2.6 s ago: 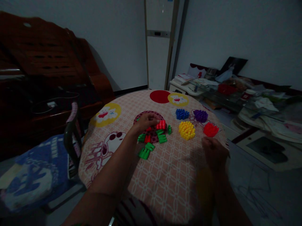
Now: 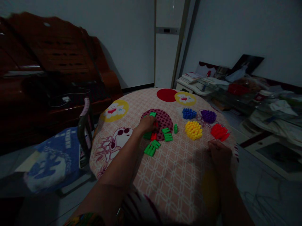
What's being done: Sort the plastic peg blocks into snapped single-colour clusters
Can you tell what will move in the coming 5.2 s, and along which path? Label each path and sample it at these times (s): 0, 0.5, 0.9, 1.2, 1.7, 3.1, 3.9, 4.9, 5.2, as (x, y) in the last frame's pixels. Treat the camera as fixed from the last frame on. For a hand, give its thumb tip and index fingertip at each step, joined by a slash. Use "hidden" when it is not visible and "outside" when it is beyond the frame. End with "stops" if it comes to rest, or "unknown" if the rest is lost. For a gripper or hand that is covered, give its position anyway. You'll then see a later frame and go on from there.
red peg block: (165, 129) (177, 133) (188, 147) (220, 139) (222, 138) hidden hidden hidden hidden
red peg block: (154, 136) (154, 136) (154, 136) hidden hidden (155, 136) (190, 142) (218, 134) (217, 134)
left hand: (155, 128)/(155, 126) (175, 135)/(179, 130) (185, 147)/(194, 133) (181, 133)/(185, 128) (180, 133)/(183, 129) (152, 139)/(155, 135) (188, 141)/(188, 140) (187, 135)/(188, 136) (184, 132)/(185, 132)
right hand: (210, 143)/(208, 145) (201, 142)/(199, 142) (188, 145)/(188, 147) (221, 141)/(219, 142) (224, 140)/(225, 139) (212, 142)/(213, 146) (185, 144)/(185, 141) (218, 137)/(217, 138) (215, 135)/(216, 135)

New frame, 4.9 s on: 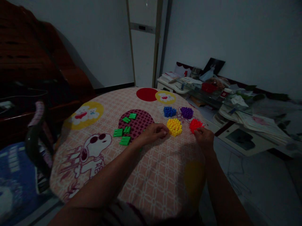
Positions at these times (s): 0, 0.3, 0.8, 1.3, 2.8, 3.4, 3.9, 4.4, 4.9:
green peg block: (157, 128) (157, 128) (157, 128) (157, 128) (157, 128) (157, 128) (159, 129) (168, 145) (182, 139)
left hand: (167, 133)/(169, 134) (164, 130)/(165, 131) (158, 125)/(159, 126) (158, 126)/(158, 126) (158, 126)/(158, 127) (131, 113)/(132, 114) (156, 128)/(162, 124) (166, 142)/(167, 142) (147, 131)/(150, 130)

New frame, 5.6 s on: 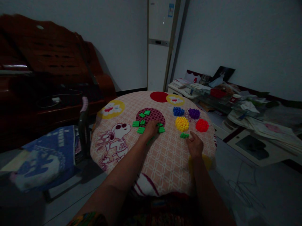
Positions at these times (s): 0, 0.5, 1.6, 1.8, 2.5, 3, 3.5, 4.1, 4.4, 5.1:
green peg block: (161, 130) (161, 130) (161, 130) (161, 130) (161, 129) (185, 136) (183, 137) hidden hidden hidden
green peg block: (159, 125) (171, 124) (189, 135) (188, 136) (188, 136) hidden hidden hidden hidden hidden
green peg block: (147, 112) (147, 112) (147, 112) (147, 112) (147, 112) (147, 112) (147, 112) (149, 115) (155, 128) (160, 136)
left hand: (157, 127)/(160, 123) (168, 124)/(169, 125) (151, 119)/(153, 117) (140, 116)/(140, 113) (144, 122)/(144, 120) (145, 122)/(145, 120) (144, 122)/(144, 120) (150, 118)/(150, 114) (154, 131)/(158, 127) (143, 122)/(144, 120)
right hand: (187, 137)/(190, 132) (189, 137)/(189, 133) (192, 137)/(191, 137) (190, 131)/(190, 131) (162, 132)/(162, 132) (187, 138)/(186, 139) (187, 138)/(186, 137) (170, 140)/(169, 143) (169, 141)/(167, 144) (158, 137)/(160, 136)

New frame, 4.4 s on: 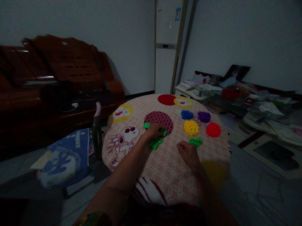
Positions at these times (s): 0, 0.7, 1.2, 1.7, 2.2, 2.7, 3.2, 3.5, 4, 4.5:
green peg block: (163, 132) (169, 141) (192, 144) (202, 145) (200, 147) hidden hidden hidden hidden hidden
green peg block: (147, 126) (147, 126) (147, 126) (147, 126) (147, 126) (165, 137) stops
green peg block: (159, 141) (159, 141) (159, 141) (159, 141) (159, 141) (166, 145) (171, 146) (192, 144) (197, 144) (195, 146)
left hand: (162, 135)/(166, 130) (151, 126)/(152, 123) (151, 126)/(152, 123) (151, 126)/(152, 124) (151, 126)/(152, 124) (164, 134)/(167, 133) (162, 131)/(163, 129) stops
right hand: (178, 146)/(176, 149) (166, 142)/(169, 140) (193, 145)/(195, 147) (204, 143)/(206, 149) (200, 146)/(203, 148) (178, 146)/(178, 148) (169, 149)/(172, 149) (189, 148)/(194, 150) (198, 148)/(203, 150) (198, 147)/(196, 147)

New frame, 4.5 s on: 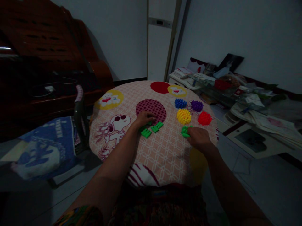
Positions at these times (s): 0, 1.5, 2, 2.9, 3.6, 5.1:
green peg block: (159, 125) (162, 126) (163, 129) (194, 133) hidden hidden
green peg block: (155, 129) (155, 129) (155, 129) (155, 129) (154, 130) (189, 138)
left hand: (155, 119)/(156, 118) (161, 127)/(162, 124) (165, 127)/(164, 128) (159, 118)/(158, 122) (156, 112)/(156, 118) (156, 114)/(155, 120)
right hand: (189, 135)/(188, 135) (165, 134)/(164, 130) (163, 131)/(163, 130) (197, 133)/(195, 137) (154, 129)/(155, 130) (188, 140)/(191, 144)

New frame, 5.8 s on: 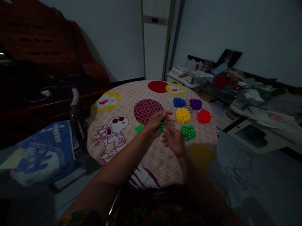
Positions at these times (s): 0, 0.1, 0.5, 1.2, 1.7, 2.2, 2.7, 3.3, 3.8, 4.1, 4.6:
green peg block: (161, 126) (161, 127) (166, 131) (196, 140) (194, 137) hidden hidden hidden hidden hidden hidden
green peg block: (139, 129) (139, 129) (139, 129) (139, 129) (139, 129) (139, 129) (148, 128) (168, 138) (190, 138) (190, 137) hidden
green peg block: (146, 134) (146, 134) (146, 134) (146, 134) (146, 134) (146, 134) (146, 134) (146, 134) (146, 134) (146, 134) (156, 136)
left hand: (168, 113)/(172, 115) (169, 115)/(173, 115) (174, 122)/(177, 118) (168, 117)/(169, 116) (162, 116)/(164, 114) (142, 127)/(141, 125) (150, 130)/(152, 127) (167, 143)/(177, 133) (157, 129)/(155, 125) (150, 136)/(151, 130) (155, 137)/(155, 134)
right hand: (164, 129)/(163, 134) (163, 128)/(162, 133) (164, 132)/(166, 134) (203, 141)/(199, 140) (199, 137)/(197, 136) (186, 140)/(186, 142) (159, 140)/(158, 137) (169, 137)/(170, 141) (189, 141)/(191, 144) (188, 140)/(189, 143) (187, 142)/(187, 148)

